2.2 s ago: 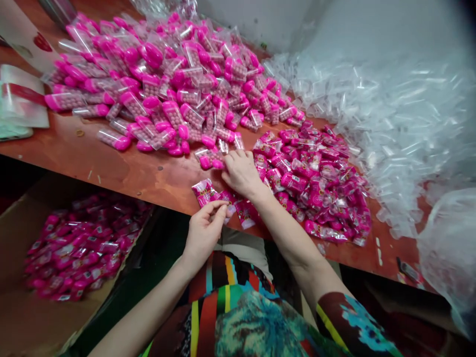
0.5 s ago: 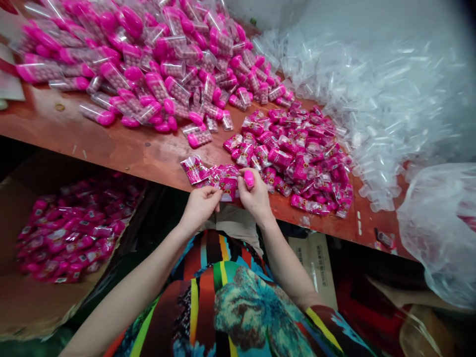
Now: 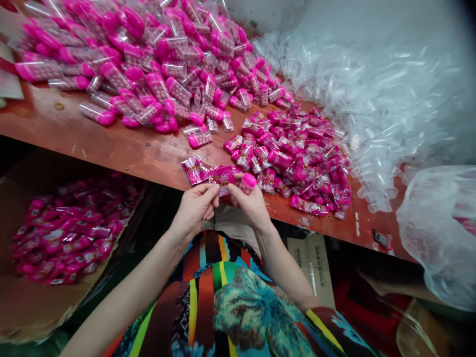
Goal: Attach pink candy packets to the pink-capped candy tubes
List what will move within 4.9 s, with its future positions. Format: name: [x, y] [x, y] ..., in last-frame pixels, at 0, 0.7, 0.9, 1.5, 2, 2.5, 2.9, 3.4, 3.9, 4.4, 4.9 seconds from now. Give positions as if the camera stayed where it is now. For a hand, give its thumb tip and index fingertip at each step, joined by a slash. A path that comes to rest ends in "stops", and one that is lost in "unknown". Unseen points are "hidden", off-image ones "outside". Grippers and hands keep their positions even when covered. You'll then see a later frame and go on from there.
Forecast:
pink-capped candy tube: [248, 183] [250, 183] [251, 185] [241, 199] [237, 201] [235, 201] [234, 201] [233, 200] stops
left hand: [221, 186]/[219, 193] [231, 184]/[226, 195] [226, 182]/[219, 194] [225, 182]/[216, 198] [235, 187]/[226, 203] [236, 188]/[229, 199] [238, 192]/[226, 204] [235, 193]/[227, 206] [234, 193]/[233, 206] stops
right hand: [231, 183]/[234, 176] [233, 183]/[234, 178] [239, 185]/[238, 177] [231, 207]/[236, 190] [228, 212]/[239, 184] [226, 210]/[238, 182] [228, 211]/[237, 182] [227, 210]/[236, 184] [233, 206]/[235, 186] [232, 204]/[236, 186] [233, 201]/[238, 183]

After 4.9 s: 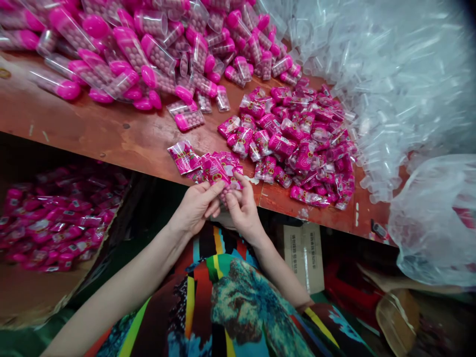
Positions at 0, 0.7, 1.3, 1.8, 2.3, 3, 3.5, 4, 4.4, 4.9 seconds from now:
pink-capped candy tube: [228, 189] [224, 187] [218, 179] [213, 162] [231, 125] hidden hidden hidden hidden hidden
pink-capped candy tube: [190, 120] [190, 120] [190, 120] [190, 120] [190, 120] [267, 164] [259, 182] [255, 174] [252, 175] [260, 178]
pink printed candy packet: [223, 180] [217, 175] [218, 177] [213, 161] [230, 125] hidden hidden hidden hidden hidden
pink printed candy packet: hidden hidden hidden hidden [208, 160] [225, 176] [234, 174] [232, 171] [232, 176] [228, 172]
left hand: [228, 183]/[225, 195] [224, 178]/[219, 190] [230, 187]/[214, 166] [221, 168]/[207, 149] [216, 172]/[219, 167] [219, 185]/[223, 179] [220, 179]/[225, 171] unknown
right hand: [227, 194]/[233, 174] [231, 194]/[230, 176] [228, 196]/[231, 184] [222, 179]/[225, 171] [233, 118]/[234, 99] [252, 162]/[257, 159] [247, 179]/[250, 176] [240, 175]/[246, 168] [237, 175]/[242, 169] [258, 172]/[251, 173]

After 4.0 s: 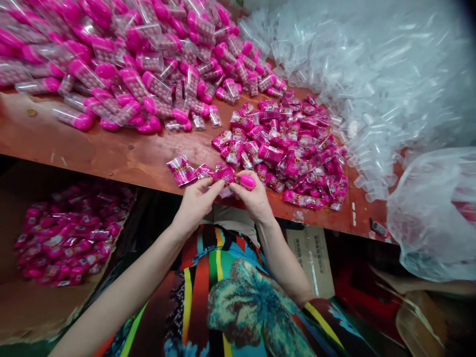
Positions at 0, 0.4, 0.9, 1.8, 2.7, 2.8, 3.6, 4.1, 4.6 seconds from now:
pink-capped candy tube: [247, 182] [244, 184] [251, 186] [229, 197] [229, 194] [225, 193] [224, 192] [222, 193] [222, 196]
right hand: [232, 184]/[238, 178] [230, 185]/[235, 179] [248, 181]/[243, 182] [233, 189]/[229, 181] [225, 194]/[229, 179] [226, 197]/[230, 179] [226, 197]/[227, 182] [225, 198]/[227, 183] [223, 201]/[229, 182]

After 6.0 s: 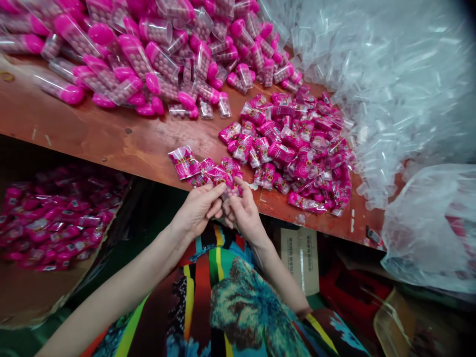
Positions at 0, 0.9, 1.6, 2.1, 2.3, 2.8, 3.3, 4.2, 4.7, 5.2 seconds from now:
pink-capped candy tube: [227, 192] [224, 184] [232, 191] [234, 194] [239, 191] [244, 190] [227, 174] hidden hidden hidden
pink-capped candy tube: [207, 93] [207, 93] [207, 93] [207, 93] [207, 93] [207, 93] [207, 93] [209, 94] [207, 150] [211, 170]
pink printed candy packet: [223, 182] [223, 181] [233, 189] [233, 192] [239, 189] [243, 189] [227, 172] hidden hidden hidden
pink printed candy packet: hidden hidden hidden hidden hidden hidden [180, 157] [174, 136] [169, 142] [191, 156]
left hand: [231, 185]/[225, 199] [233, 193]/[226, 208] [230, 191]/[230, 191] [234, 199]/[233, 212] [236, 197]/[234, 210] [232, 195]/[233, 213] [228, 181]/[220, 194] [176, 134]/[168, 154] [171, 140]/[163, 153] [193, 152]/[187, 163]
right hand: [232, 196]/[234, 178] [233, 194]/[230, 178] [233, 200]/[235, 187] [238, 203]/[234, 199] [239, 199]/[237, 200] [254, 202]/[246, 195] [230, 183]/[233, 169] [218, 106]/[221, 101] [213, 152]/[214, 140] [217, 170]/[217, 159]

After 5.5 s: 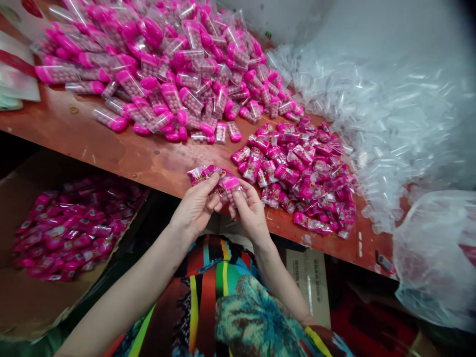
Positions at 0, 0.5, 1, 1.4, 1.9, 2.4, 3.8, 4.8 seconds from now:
pink-capped candy tube: [231, 191] [237, 199] [237, 201] [240, 196] [237, 197] [233, 192] [246, 179] hidden
pink printed candy packet: [216, 178] [227, 185] [231, 186] [235, 188] [234, 190] [229, 189] [245, 178] hidden
pink printed candy packet: hidden hidden hidden hidden hidden hidden [225, 182] [218, 174]
left hand: [223, 177]/[219, 185] [235, 186]/[231, 198] [239, 190]/[236, 203] [241, 194]/[237, 208] [243, 193]/[236, 198] [239, 191]/[236, 196] [232, 185]/[221, 196] [227, 171]/[221, 182]
right hand: [235, 192]/[235, 182] [241, 198]/[238, 184] [238, 198]/[238, 184] [242, 202]/[240, 188] [241, 204]/[240, 192] [241, 197]/[239, 188] [241, 184]/[239, 193] [226, 175]/[225, 167]

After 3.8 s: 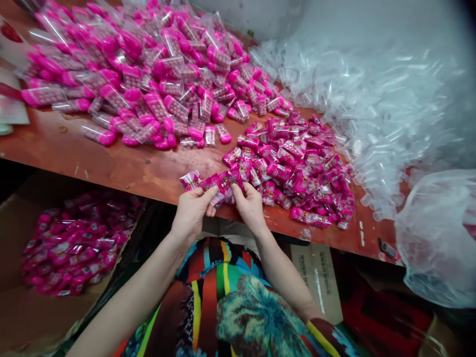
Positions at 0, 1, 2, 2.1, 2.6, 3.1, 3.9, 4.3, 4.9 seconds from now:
pink-capped candy tube: [223, 133] [223, 133] [219, 134] [218, 138] [215, 170] [218, 186] [225, 190] [227, 196] [227, 191]
pink printed candy packet: [213, 185] [206, 179] [185, 154] [184, 154] [188, 163] [203, 167] [214, 173] [218, 179] [223, 185]
left hand: [221, 188]/[211, 200] [214, 175]/[210, 187] [187, 151]/[179, 159] [186, 152]/[180, 160] [189, 160]/[185, 168] [211, 169]/[206, 182] [222, 179]/[222, 195] [229, 188]/[225, 201] [236, 195]/[235, 211]
right hand: [231, 185]/[231, 194] [214, 179]/[213, 170] [224, 135]/[214, 127] [223, 137]/[216, 131] [215, 169]/[213, 168] [220, 184]/[219, 185] [226, 190]/[227, 180] [232, 185]/[227, 178] [235, 194]/[233, 188]

